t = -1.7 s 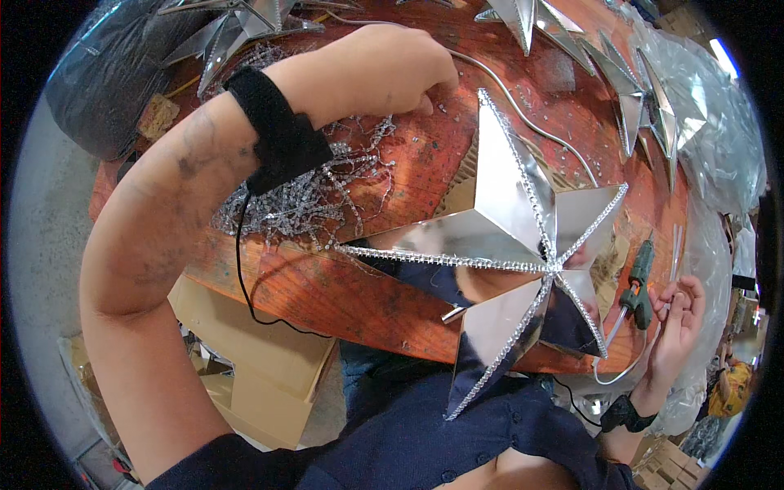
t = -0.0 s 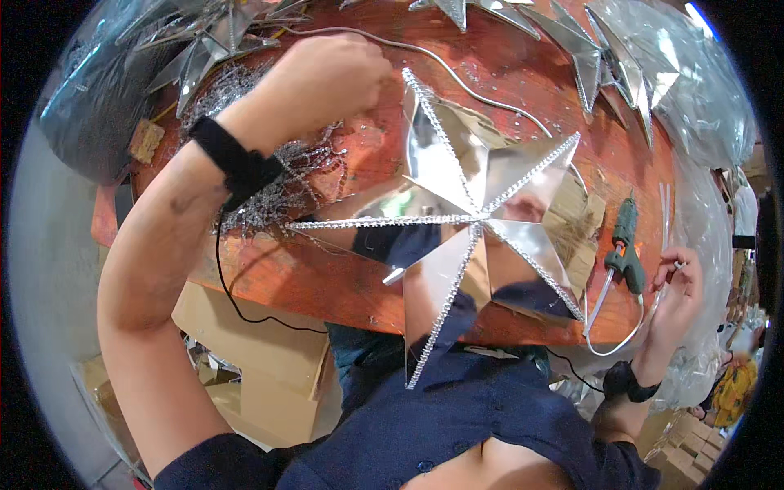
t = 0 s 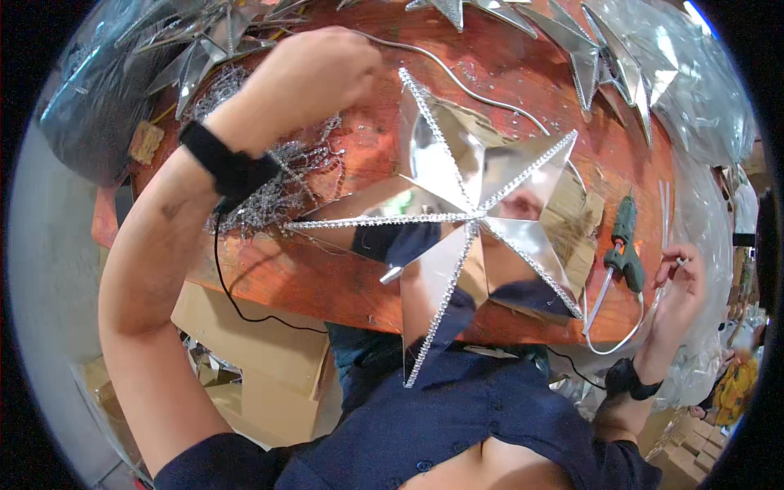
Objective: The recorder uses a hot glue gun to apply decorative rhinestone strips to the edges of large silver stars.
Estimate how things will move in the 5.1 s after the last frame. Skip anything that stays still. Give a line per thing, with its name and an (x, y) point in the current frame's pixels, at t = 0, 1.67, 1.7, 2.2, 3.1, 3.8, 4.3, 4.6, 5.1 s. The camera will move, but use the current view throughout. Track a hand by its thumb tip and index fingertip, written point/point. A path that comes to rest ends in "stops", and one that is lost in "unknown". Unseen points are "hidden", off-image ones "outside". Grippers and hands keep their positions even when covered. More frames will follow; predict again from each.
large silver star with rhinestone trim: (475, 217) (464, 210) (465, 210) (493, 188) (505, 192) (519, 190) (518, 190) (514, 194) (489, 203)
left hand: (362, 78)/(364, 66) (427, 351)/(409, 290) (422, 347)/(405, 287) (386, 269)/(344, 169) unknown
right hand: (684, 264)/(667, 255) (553, 173)/(545, 168) (547, 182)/(540, 179) (551, 202)/(547, 188) (513, 213)/(517, 199) (525, 222)/(530, 209) (529, 223)/(529, 213) (511, 195)/(519, 178) (518, 243)/(487, 222)

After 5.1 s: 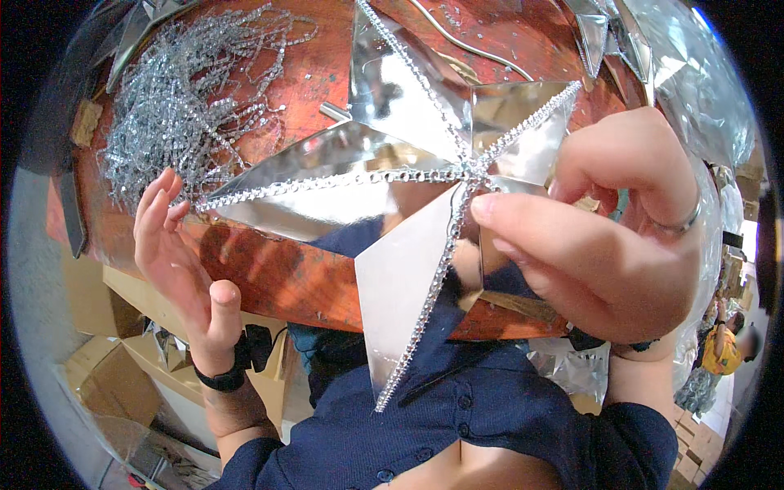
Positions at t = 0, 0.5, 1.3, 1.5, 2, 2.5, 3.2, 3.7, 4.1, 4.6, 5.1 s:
large silver star with rhinestone trim: (472, 173) (478, 171) (472, 166) (469, 165) (475, 165) (473, 167) (476, 166) (475, 162) (473, 168) (457, 157) (496, 124)
right hand: (517, 237)/(479, 211) (542, 239)/(510, 211) (525, 248)/(495, 207) (530, 249)/(496, 210) (526, 236)/(496, 205) (529, 225)/(495, 200) (528, 220)/(496, 194) (535, 207)/(502, 187) (630, 217)/(576, 119) (568, 201)/(532, 245) (566, 224)/(528, 276)

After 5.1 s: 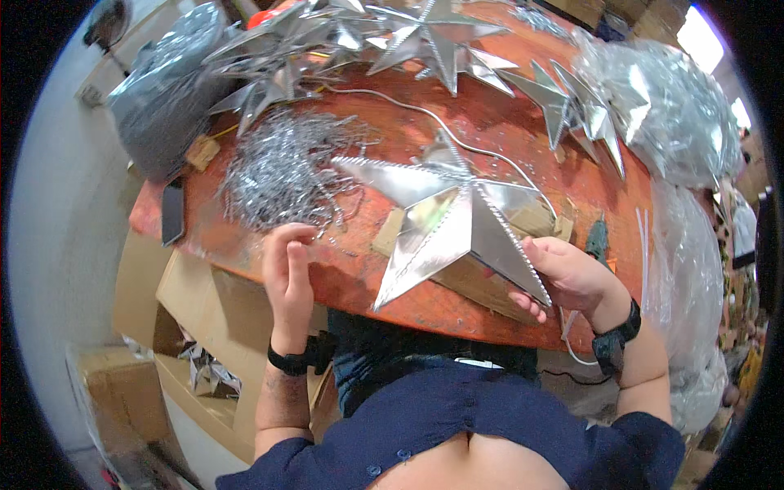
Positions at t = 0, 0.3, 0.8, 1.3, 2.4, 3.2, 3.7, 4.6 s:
large silver star with rhinestone trim: (469, 186) (435, 217) (187, 378) (193, 364) (267, 391) stops
large cardboard box with flaps: (214, 349) (214, 349) (214, 349) (214, 349) (218, 354) (231, 382) stops
left hand: (296, 243)/(309, 230) (342, 276)/(375, 264) (211, 384)/(214, 368) (236, 355)/(244, 358) (269, 331)/(258, 336) (369, 399)/(352, 415) (282, 374)/(278, 376) (276, 442)/(270, 434)
right hand: (521, 237)/(509, 283) (501, 282)/(504, 299) (481, 258)/(485, 267) (548, 232)/(557, 238) (314, 354)/(310, 352) (308, 372)/(279, 365) (343, 342)/(330, 327) (340, 350)/(332, 338)

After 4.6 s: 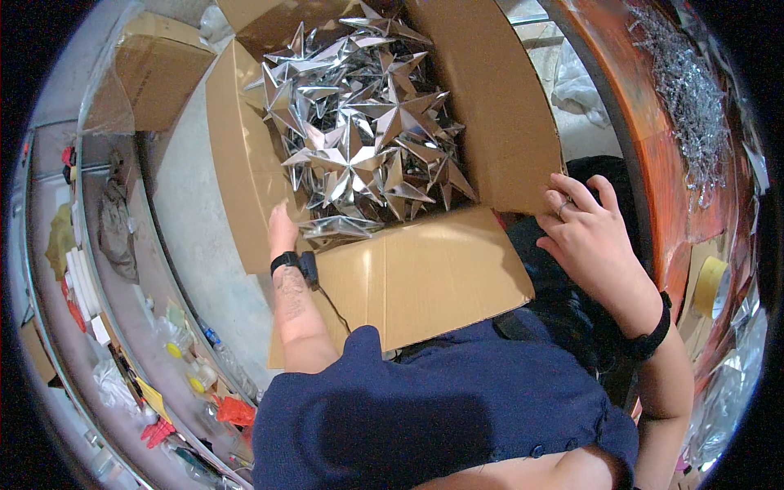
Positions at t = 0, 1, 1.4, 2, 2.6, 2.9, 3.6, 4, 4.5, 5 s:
large silver star with rhinestone trim: hidden hidden hidden hidden (416, 197) (373, 223) (373, 194) (397, 206) (377, 218) hidden
large silver star with rhinestone trim: hidden hidden hidden hidden hidden hidden (730, 122) (725, 107) hidden (399, 195)
large cardboard box with flaps: (365, 137) (386, 105) (377, 106) (379, 121) (326, 206) (331, 197) (363, 160) stops
left hand: (286, 218)/(288, 204) (457, 220)/(449, 212) (476, 247)/(466, 224) (501, 265)/(472, 251) (541, 340)/(536, 275) (535, 326)/(544, 267) (374, 217)/(373, 201) (396, 220)/(409, 200) (373, 143)/(379, 126) (303, 141)/(341, 135)

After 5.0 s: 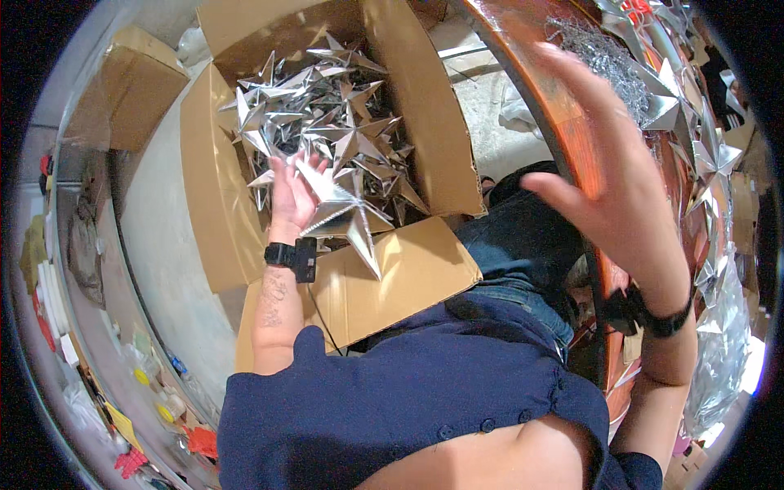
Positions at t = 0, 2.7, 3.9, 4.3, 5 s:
large silver star with rhinestone trim: hidden (715, 102) (300, 39) (332, 49) (332, 49)
large silver star with rhinestone trim: (705, 185) (705, 185) (705, 185) (705, 185) (721, 144)
left hand: (271, 156)/(304, 153) (308, 171)/(308, 170) (316, 57)/(310, 71) (416, 159)/(420, 154) (485, 164)/(497, 149)
right hand: (545, 175)/(549, 57) (724, 167)/(729, 143) (659, 270)/(685, 221) (695, 240)/(708, 216) (707, 186)/(712, 159)

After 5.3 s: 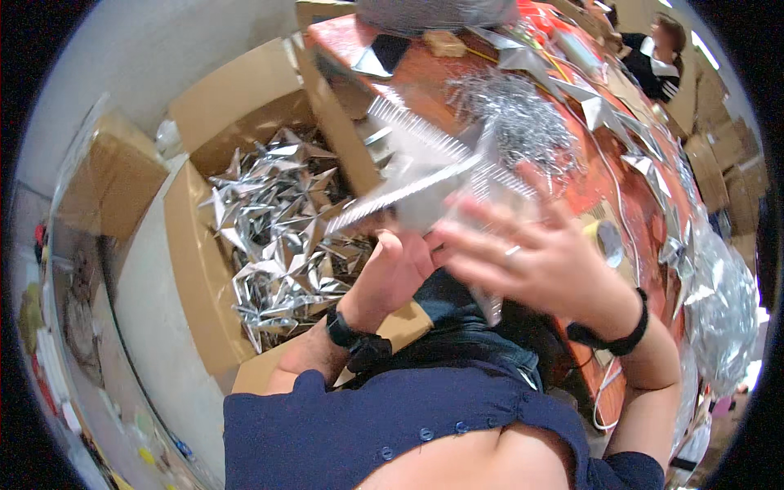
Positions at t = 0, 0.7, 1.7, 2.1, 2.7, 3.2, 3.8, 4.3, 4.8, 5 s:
large silver star with rhinestone trim: (463, 169) (277, 136) (272, 156) stops
large silver star with rhinestone trim: (521, 55) (521, 55) (542, 49) (463, 38) (260, 206) (221, 149) stops
left hand: (381, 231)/(438, 193) (264, 165)/(284, 169) (374, 204)/(364, 190) (338, 194)/(374, 159) (243, 218)/(248, 222) (234, 179)/(248, 193) (351, 359)/(343, 370) (375, 263)/(379, 290) (249, 177)/(249, 184) (238, 168)/(235, 173)
right hand: (492, 276)/(456, 258) (483, 314)/(450, 260) (570, 76)/(574, 73) (540, 89)/(537, 71) (483, 204)/(483, 115) (585, 183)/(616, 124) (617, 215)/(638, 173) (631, 243)/(637, 231) (482, 254)/(476, 234) (507, 250)/(504, 231)

